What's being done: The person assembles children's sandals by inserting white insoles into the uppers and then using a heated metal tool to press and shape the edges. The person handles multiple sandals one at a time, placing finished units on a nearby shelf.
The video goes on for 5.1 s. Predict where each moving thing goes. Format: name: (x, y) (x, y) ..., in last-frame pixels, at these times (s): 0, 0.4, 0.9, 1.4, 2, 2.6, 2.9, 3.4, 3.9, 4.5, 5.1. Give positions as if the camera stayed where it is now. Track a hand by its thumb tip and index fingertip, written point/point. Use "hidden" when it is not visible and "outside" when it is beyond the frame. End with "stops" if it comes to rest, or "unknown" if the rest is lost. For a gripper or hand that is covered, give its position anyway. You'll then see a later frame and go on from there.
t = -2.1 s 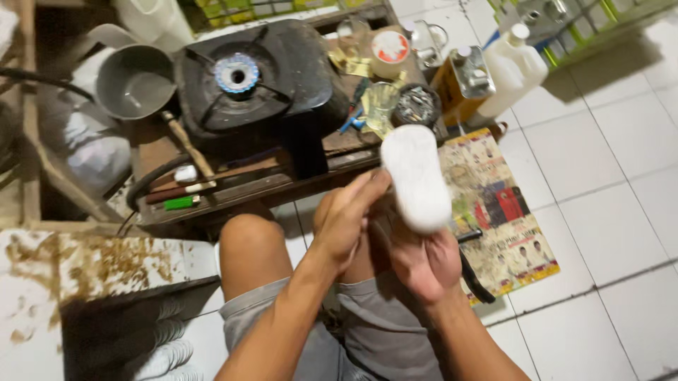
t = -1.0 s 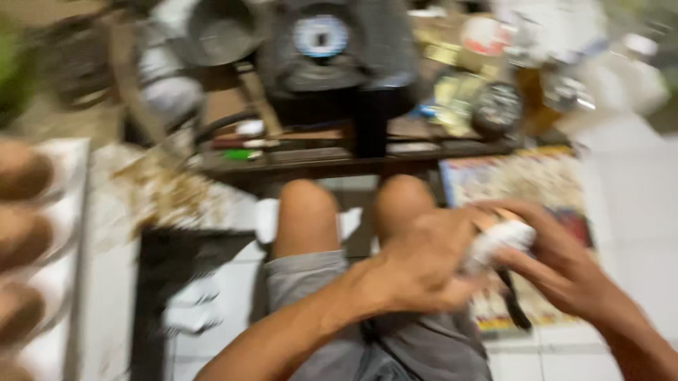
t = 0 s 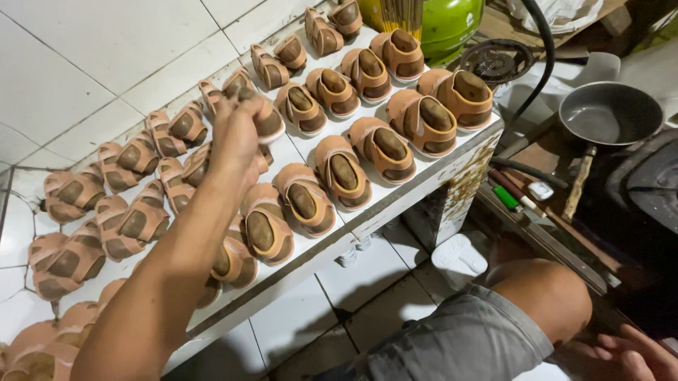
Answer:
tan child's sandal with white sole: (255, 114) (275, 131) (275, 131) (275, 131) (275, 131) hidden hidden hidden hidden hidden hidden
tan sandal upper on a last: (258, 160) (248, 156) (226, 126) (586, 371) outside outside outside outside outside outside outside
white sandal sole: hidden hidden hidden hidden hidden hidden (486, 259) (478, 273) outside outside outside
left hand: (259, 97)/(253, 90) (239, 130)/(222, 119) (236, 167)/(205, 121) (261, 113)/(247, 113) (430, 272)/(434, 224) (494, 270)/(480, 252) (489, 273)/(477, 258) (478, 272)/(475, 262) outside outside outside
right hand: (625, 343)/(625, 327) (597, 340)/(602, 318) (547, 337)/(534, 315) (549, 320)/(519, 309) outside outside outside outside outside outside outside

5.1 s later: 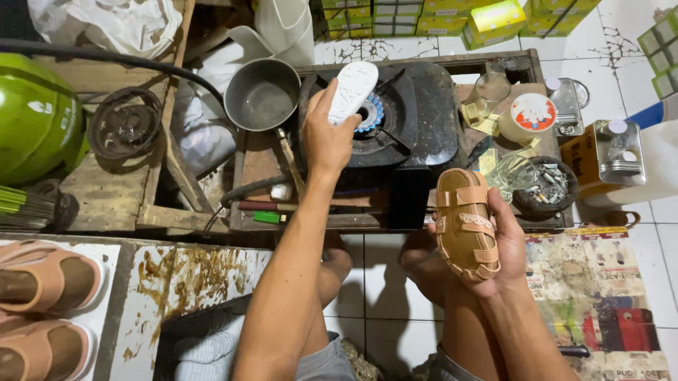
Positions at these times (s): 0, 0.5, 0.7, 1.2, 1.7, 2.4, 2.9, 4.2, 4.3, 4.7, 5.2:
tan sandal upper on a last: (466, 224) (476, 227) (481, 230) (400, 138) (344, 81) (348, 95) hidden outside outside outside outside
white sandal sole: (352, 92) (309, 109) (347, 86) (312, 77) (256, 104) (266, 111) (283, 114) (389, 336) (397, 355) (411, 372) (408, 369)
left hand: (356, 119)/(332, 78) (319, 116)/(317, 97) (356, 114)/(332, 77) (321, 118)/(285, 82) (243, 97)/(240, 80) (229, 99)/(253, 81) (278, 109)/(280, 92) (337, 312)/(373, 267) (352, 329)/(383, 281) outside/(408, 336) outside/(410, 334)
right hand: (498, 191)/(461, 183) (509, 194)/(466, 185) (512, 197)/(469, 190) (407, 116)/(400, 121) (336, 81)/(346, 60) (336, 90)/(361, 84) unknown

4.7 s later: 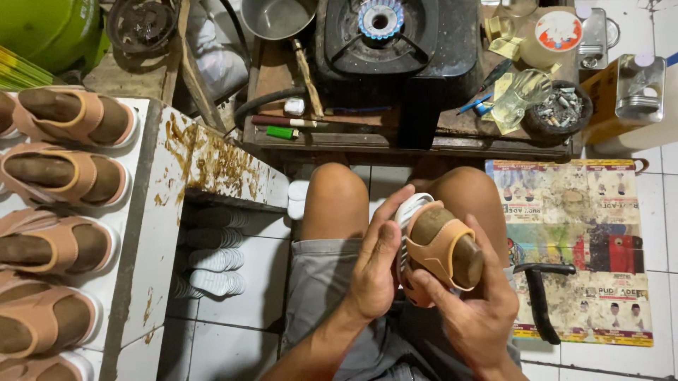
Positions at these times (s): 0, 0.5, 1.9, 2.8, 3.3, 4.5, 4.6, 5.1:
tan sandal upper on a last: (440, 252) (434, 253) (438, 300) (430, 308) (426, 313) (458, 331) (453, 346) (499, 362)
white sandal sole: (410, 217) (407, 220) (414, 258) (408, 266) (405, 272) (422, 300) (425, 308) (466, 318)
left hand: (386, 222)/(410, 189) (391, 224)/(411, 196) (389, 278)/(419, 239) (381, 290)/(411, 253) (376, 294)/(406, 259) (387, 301)/(403, 257) (393, 278)/(418, 264) outside/(457, 310)
right hand: (419, 276)/(473, 222) (415, 272)/(460, 216) (403, 323)/(463, 276) (396, 335)/(457, 285) (392, 342)/(451, 290) (457, 333)/(445, 294) (449, 366)/(466, 327) (538, 356)/(524, 297)

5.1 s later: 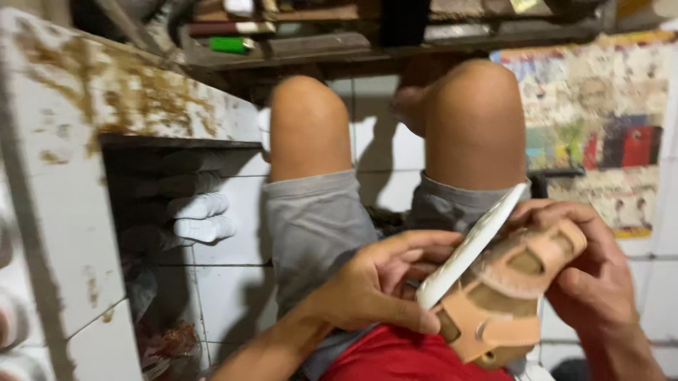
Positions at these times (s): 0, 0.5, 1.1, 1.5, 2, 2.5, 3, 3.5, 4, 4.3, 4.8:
tan sandal upper on a last: (511, 291) (442, 305) (436, 308) (435, 309) (408, 280) (392, 221) (397, 218) (373, 73) (414, 65) (423, 73) (405, 175)
white sandal sole: (471, 246) (433, 250) (430, 257) (429, 262) (445, 266) (431, 202) (433, 194) (405, 109) (412, 94) (415, 100) (429, 188)
left hand: (429, 329)/(460, 238) (404, 262)/(431, 260) (396, 270)/(423, 267) (395, 274)/(422, 271) (401, 262)/(411, 222) (392, 214)/(387, 160) (408, 223)/(395, 158) (438, 144)/(393, 31) (431, 100)/(416, 31) (439, 98)/(426, 53) (449, 250)/(422, 161)
right hand: (557, 280)/(539, 212) (456, 303)/(465, 252) (448, 304)/(465, 261) (444, 307)/(464, 264) (456, 285)/(453, 224) (454, 266)/(469, 198) (441, 251)/(451, 174) (409, 207)/(458, 138) (446, 103)/(463, 57) (450, 112)/(472, 70) (442, 205)/(414, 189)

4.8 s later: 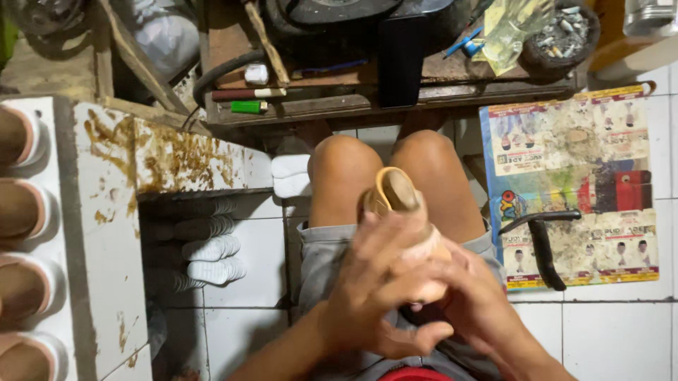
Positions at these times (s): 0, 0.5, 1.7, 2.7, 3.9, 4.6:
tan sandal upper on a last: (405, 233) (399, 280) (415, 269) (428, 266) (408, 245) (412, 245)
white sandal sole: (427, 246) (429, 252) (428, 241) (455, 247) (436, 237) (441, 234)
dark metal cobbler's hammer: (540, 235) (540, 235) (540, 235) (540, 235) (519, 218) (542, 276)
left hand: (445, 306)/(417, 228) (376, 272)/(394, 213) (460, 300)/(421, 226) (438, 277)/(419, 197) (402, 240)/(416, 203) (394, 223)/(408, 192)
right hand: (441, 258)/(415, 242) (451, 293)/(455, 236) (457, 303)/(457, 252) (502, 238)/(516, 203) (475, 251)/(454, 232) (501, 288)/(472, 270)

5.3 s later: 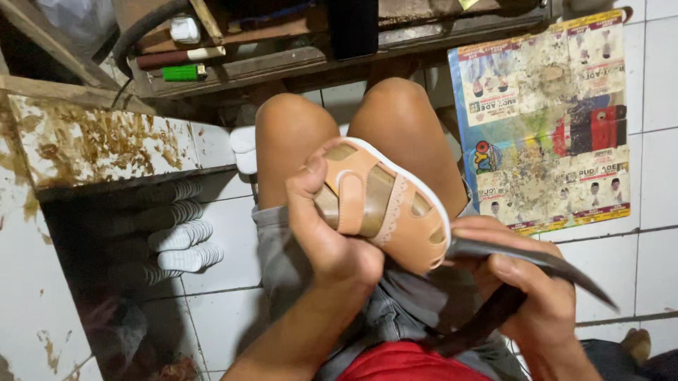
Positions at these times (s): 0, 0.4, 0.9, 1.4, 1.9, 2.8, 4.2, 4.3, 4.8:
tan sandal upper on a last: (379, 208) (410, 327) (397, 243) (381, 242) (378, 238) (382, 236) (373, 223) (374, 222) (375, 228)
white sandal sole: (411, 181) (445, 305) (410, 218) (417, 226) (412, 226) (416, 220) (405, 198) (405, 196) (408, 214)
dark metal cobbler's hammer: (524, 265) (564, 266) (501, 142) (464, 112) (463, 141) (499, 217) (485, 235) (485, 222) (474, 191)
left hand: (306, 172)/(339, 147) (407, 340)/(429, 280) (412, 273)/(397, 227) (390, 231)/(398, 208) (375, 211)/(391, 200) (378, 208)/(392, 198) (381, 209)/(383, 186) (382, 207)/(383, 185) (374, 200)/(384, 185)
right hand: (494, 257)/(461, 231) (535, 265)/(472, 253) (487, 204)/(445, 210) (473, 197)/(431, 196) (462, 216)/(426, 205) (472, 265)/(446, 249) (461, 275)/(441, 252) (458, 267)/(439, 248) (460, 242)/(433, 225)

